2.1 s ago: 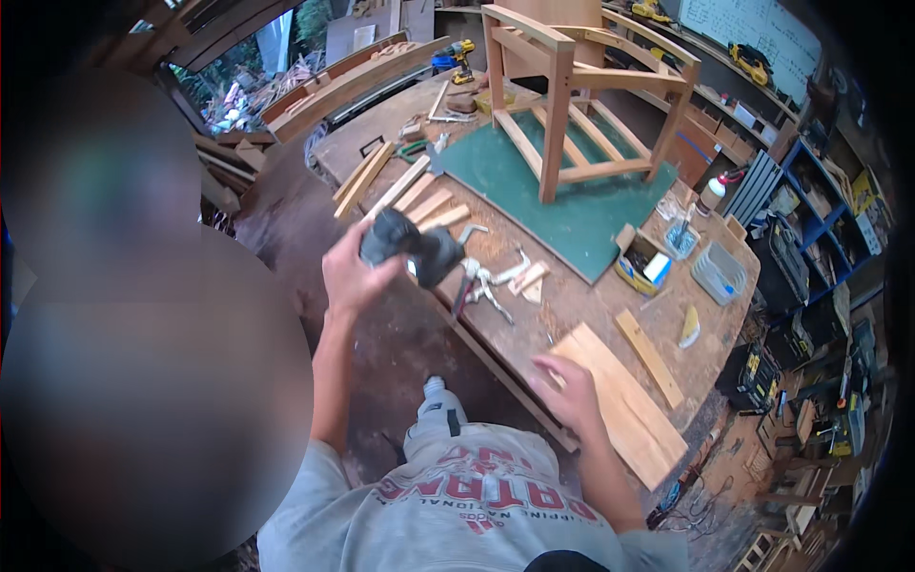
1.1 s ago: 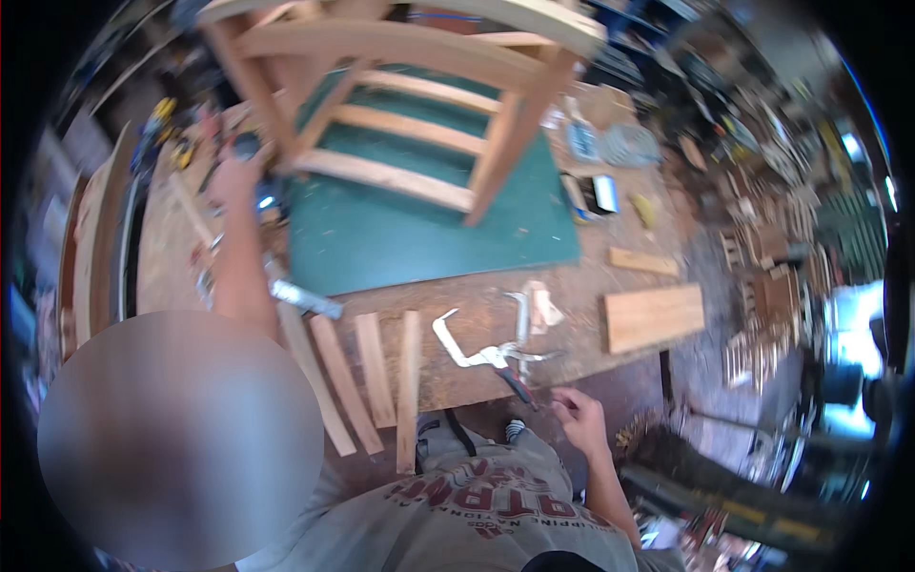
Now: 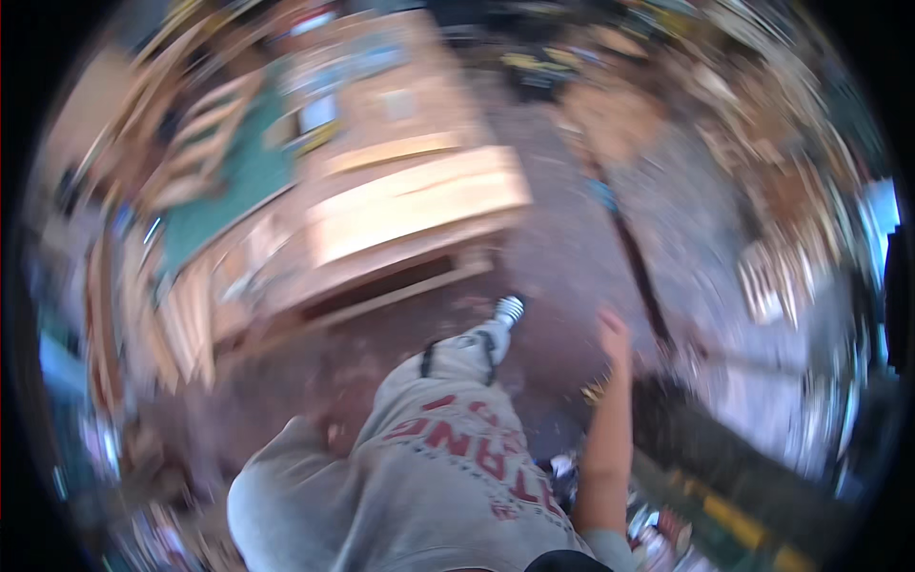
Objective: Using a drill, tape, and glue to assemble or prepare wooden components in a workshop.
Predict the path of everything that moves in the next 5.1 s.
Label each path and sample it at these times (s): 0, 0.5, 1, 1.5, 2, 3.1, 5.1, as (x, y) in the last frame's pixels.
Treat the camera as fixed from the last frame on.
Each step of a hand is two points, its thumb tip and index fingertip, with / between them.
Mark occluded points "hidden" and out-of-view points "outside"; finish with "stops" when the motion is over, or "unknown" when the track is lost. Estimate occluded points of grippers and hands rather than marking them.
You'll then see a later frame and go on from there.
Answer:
left hand: (356, 382)/(354, 377) (578, 260)/(574, 256) (774, 236)/(770, 236) (813, 270)/(810, 268) (842, 316)/(840, 315) (865, 294)/(862, 292) (872, 262)/(871, 263)
right hand: (605, 329)/(605, 324) (667, 431)/(666, 432) (765, 371)/(763, 372) (777, 410)/(775, 412) (813, 413)/(811, 414) (876, 332)/(875, 331) (882, 262)/(881, 262)

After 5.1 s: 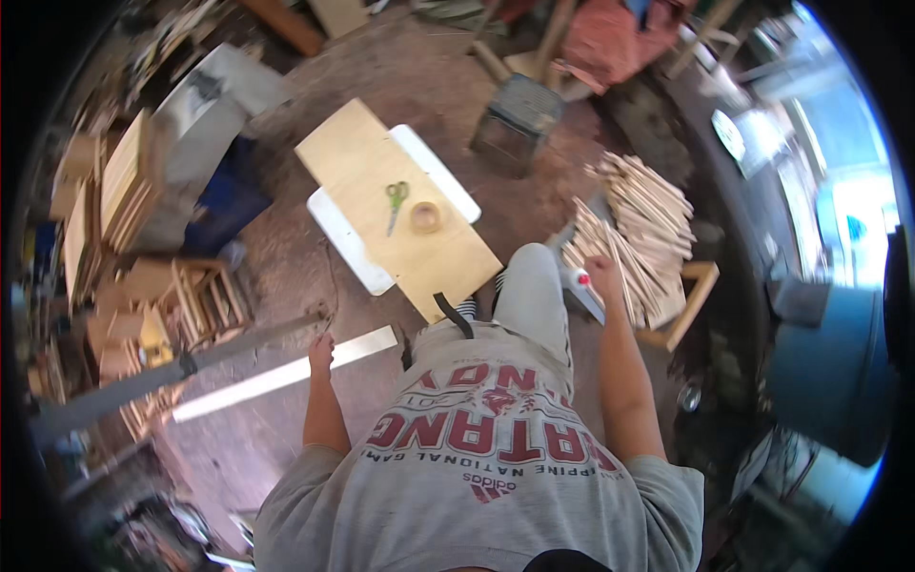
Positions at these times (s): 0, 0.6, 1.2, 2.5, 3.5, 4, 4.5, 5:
roll of clear packing tape: (425, 217) (425, 217) (425, 217) (425, 217) (425, 217) (428, 223) (447, 234) (434, 218)
green-handled scissors: (395, 202) (395, 202) (395, 202) (395, 202) (395, 202) (395, 202) (420, 221) (421, 194)
white wiping cloth: hidden hidden hidden (180, 129) hidden hidden (190, 131) (199, 91)
left hand: (329, 338)/(332, 338) (422, 247)/(413, 252) (503, 316)/(500, 318) (504, 133)/(514, 139) (387, 202)/(393, 217) (388, 208)/(398, 218) (413, 223)/(426, 226) (420, 197)/(425, 201)
right hand: (583, 265)/(582, 262) (538, 163)/(539, 166) (459, 124)/(459, 128) (186, 126)/(185, 128) (191, 148)/(188, 153) (172, 146)/(172, 148) (177, 139)/(179, 140) (190, 100)/(189, 110)

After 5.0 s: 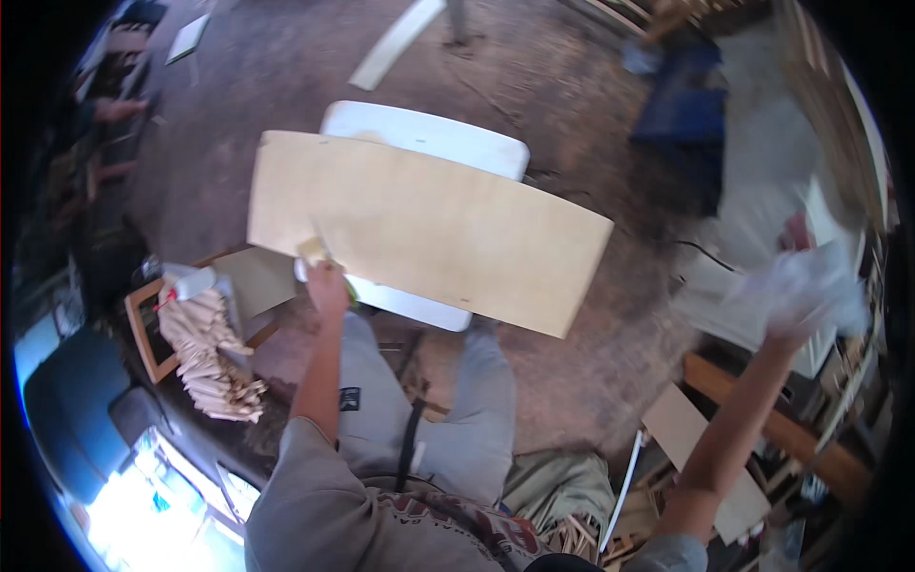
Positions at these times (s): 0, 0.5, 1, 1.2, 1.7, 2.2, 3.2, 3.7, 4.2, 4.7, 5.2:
roll of clear packing tape: (313, 253) (251, 315) (233, 319) (224, 325) (224, 327) (223, 324) (225, 328) (233, 323) (226, 323) (238, 314) (217, 333)
green-handled scissors: (337, 272) (265, 330) (241, 333) (231, 339) (235, 344) (231, 342) (230, 347) (237, 347) (226, 344) (235, 334) (226, 358)
white wiping cloth: (808, 293) (450, 212) (245, 172) (350, 152) (249, 144) (260, 182) (237, 222) (490, 287) (357, 307) (337, 281) (415, 227)
left hand: (334, 268)/(328, 267) (269, 332)/(266, 329) (241, 334)/(245, 331) (232, 339)/(237, 337) (235, 345)/(237, 343) (230, 346)/(234, 344) (239, 357)/(230, 346) (237, 354)/(234, 344) (233, 350)/(224, 341) (240, 350)/(228, 341) (233, 358)/(228, 346)
right hand: (818, 270)/(812, 245) (446, 210)/(453, 200) (252, 170)/(251, 165) (352, 161)/(355, 153) (250, 160)/(243, 147) (261, 202)/(258, 190) (245, 234)/(241, 226) (483, 290)/(496, 283) (363, 318)/(361, 304) (322, 288)/(329, 281) (432, 234)/(439, 227)

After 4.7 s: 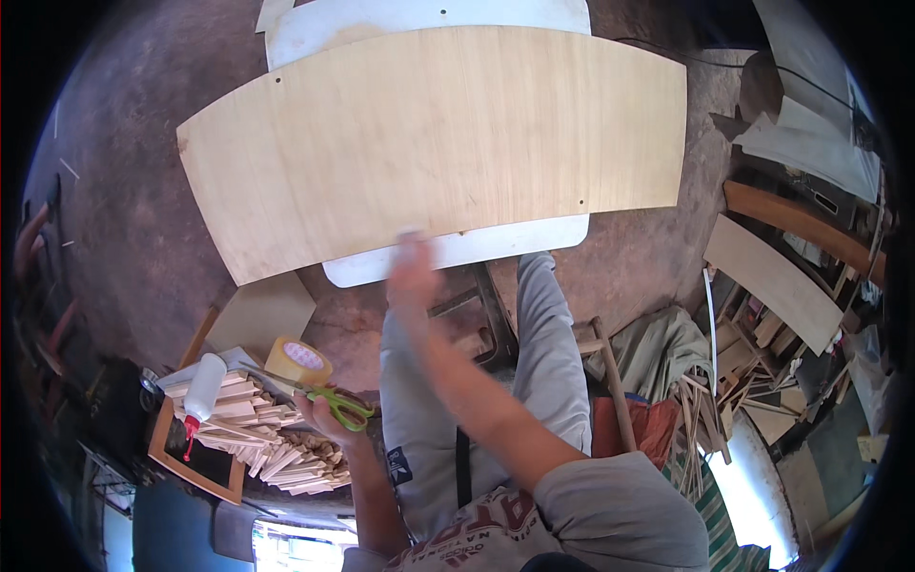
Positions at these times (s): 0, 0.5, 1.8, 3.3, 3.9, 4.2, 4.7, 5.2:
roll of clear packing tape: (299, 365) (279, 403) (297, 344) (306, 44) stops
green-handled scissors: (315, 393) (315, 425) (328, 372) (371, 60) stops
white wiping cloth: (410, 243) (489, 131) (475, 96) (487, 120) (453, 163) (467, 170) (532, 227) (456, 235)
dark plastic stool: (479, 343) (479, 343) (479, 343) (479, 343) (458, 318) (474, 307) hidden hidden
left hand: (332, 407)/(310, 408) (321, 419)/(305, 409) (326, 375)/(314, 366) (423, 189)/(409, 189) (491, 356)/(471, 343) (479, 300)/(458, 302) (421, 308)/(415, 295) (260, 396)/(255, 391)
right hand: (392, 263)/(396, 249) (521, 132)/(524, 120) (486, 107)/(480, 91) (498, 140)/(486, 115) (464, 171)/(459, 153) (469, 178)/(466, 163) (550, 218)/(539, 192) (471, 222)/(457, 204)

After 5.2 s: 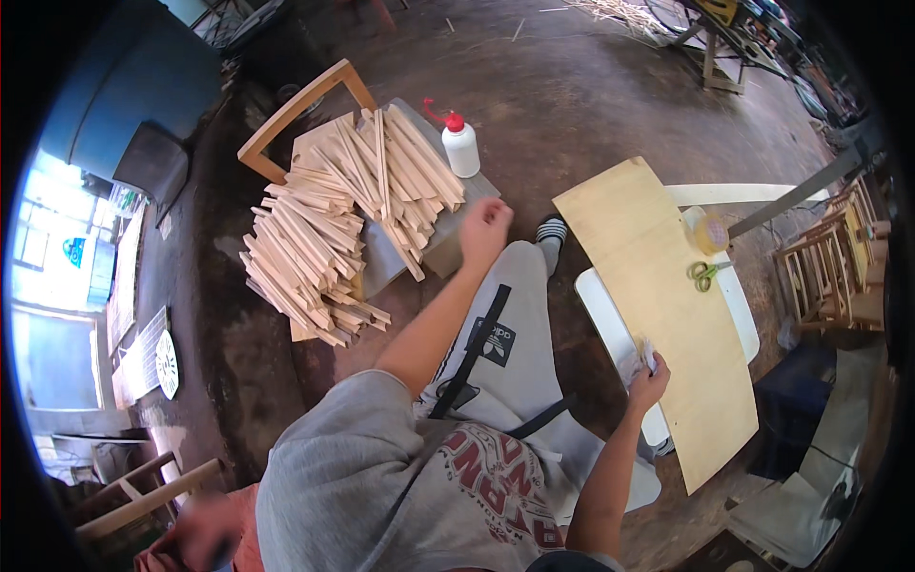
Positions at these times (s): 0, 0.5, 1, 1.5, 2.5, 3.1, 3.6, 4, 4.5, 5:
thin wooden strip: (382, 164) (382, 164) (382, 164) (382, 164) (357, 136) (615, 293) (641, 357) (654, 374) (669, 385) (667, 382)
left hand: (506, 211)/(501, 208) (435, 189)/(429, 185) (457, 240)/(453, 235) (441, 214)/(436, 212) (382, 144)/(368, 139) (621, 308)/(613, 304) (603, 253)/(607, 253) (606, 266)/(611, 255) (606, 287)/(619, 271) (597, 286)/(610, 266)
right hand: (649, 369)/(656, 355) (644, 367)/(643, 349) (641, 384)/(652, 363) (645, 387)/(659, 368) (646, 384)/(651, 373) (609, 383)/(625, 364) (639, 437)/(647, 424) (659, 444)/(670, 437) (684, 451)/(694, 457) (689, 455)/(694, 464)

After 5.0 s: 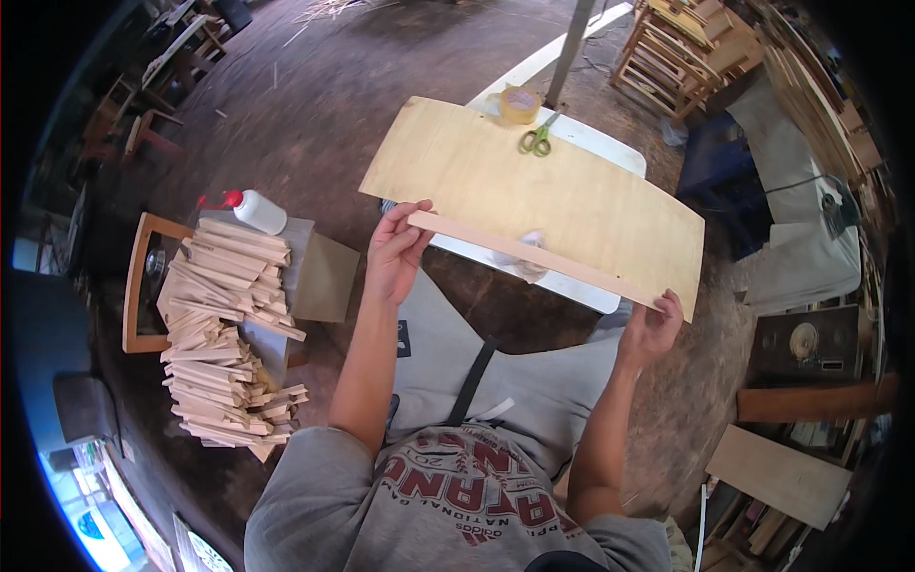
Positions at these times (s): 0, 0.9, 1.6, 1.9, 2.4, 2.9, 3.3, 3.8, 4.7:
thin wooden strip: (536, 256) (486, 238) (644, 237) (614, 235) (622, 238) (618, 238) (622, 260) (620, 268) (620, 268)
thin wooden strip: hidden (202, 310) (202, 310) (198, 312) (203, 308) (176, 302) (292, 201) (444, 222) (443, 230)
left hand: (415, 230)/(411, 205) (380, 237)/(379, 225) (217, 306)/(213, 311) (233, 307)/(221, 318) (220, 297)/(221, 300) (208, 294)/(205, 291) (393, 256)/(373, 233) (499, 259)/(499, 248) (423, 212)/(438, 207)
right hand: (644, 298)/(655, 302) (559, 266)/(556, 245) (665, 270)/(669, 255) (643, 270)/(645, 252) (645, 278)/(648, 260) (641, 276)/(645, 257) (592, 252)/(596, 236) (528, 310)/(518, 300) (569, 293)/(558, 293)

